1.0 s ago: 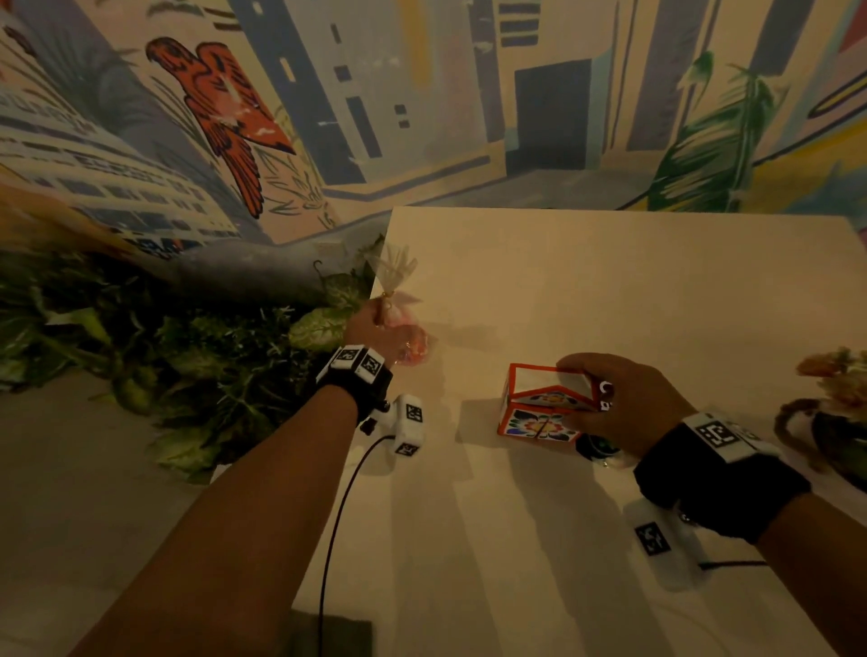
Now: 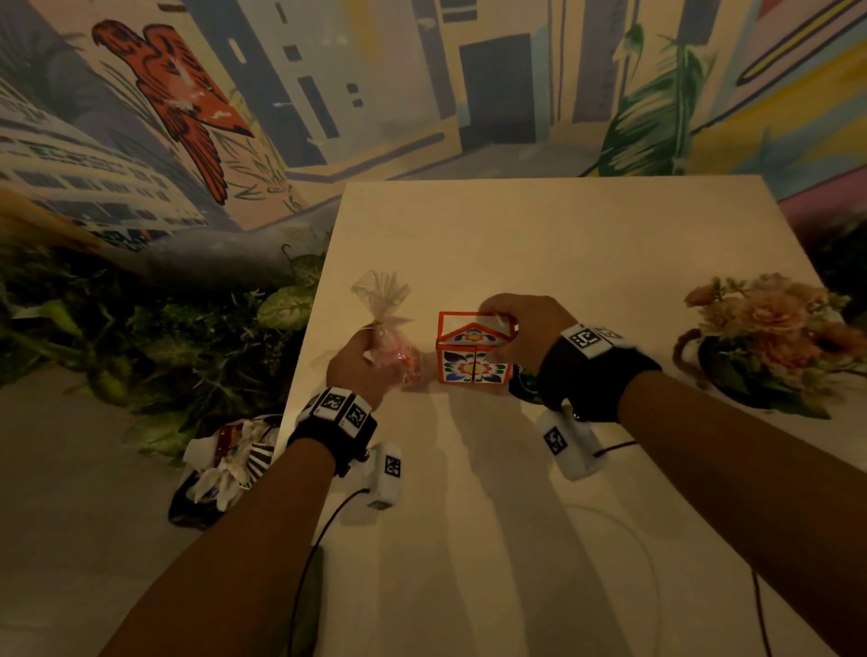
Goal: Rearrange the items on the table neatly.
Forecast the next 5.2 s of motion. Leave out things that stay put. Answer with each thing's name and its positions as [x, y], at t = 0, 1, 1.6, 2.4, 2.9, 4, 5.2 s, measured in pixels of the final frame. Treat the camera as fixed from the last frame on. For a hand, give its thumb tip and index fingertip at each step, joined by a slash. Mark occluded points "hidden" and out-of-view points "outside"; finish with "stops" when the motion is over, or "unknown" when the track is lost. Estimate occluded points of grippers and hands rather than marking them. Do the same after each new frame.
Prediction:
red patterned house-shaped box: [474, 350] [472, 349] [486, 351] [457, 329] [470, 344] stops
pot of peach flowers: [765, 341] [765, 341] [765, 341] [765, 341] [765, 341] [765, 341] [730, 337]
tiny leafy potted succulent: hidden hidden [646, 371] [646, 371] [641, 374] [628, 370] [628, 370]
left hand: [407, 357]/[389, 329] [388, 383]/[378, 371] [487, 357]/[500, 294] [547, 353]/[546, 323] [590, 391]/[590, 350] [673, 455]/[660, 422] [716, 405]/[699, 390]
right hand: [487, 359]/[480, 318] [551, 375]/[544, 313] [531, 387]/[526, 351] [594, 475]/[600, 469] [609, 407]/[631, 363] [738, 497]/[750, 472] [720, 408]/[730, 364]

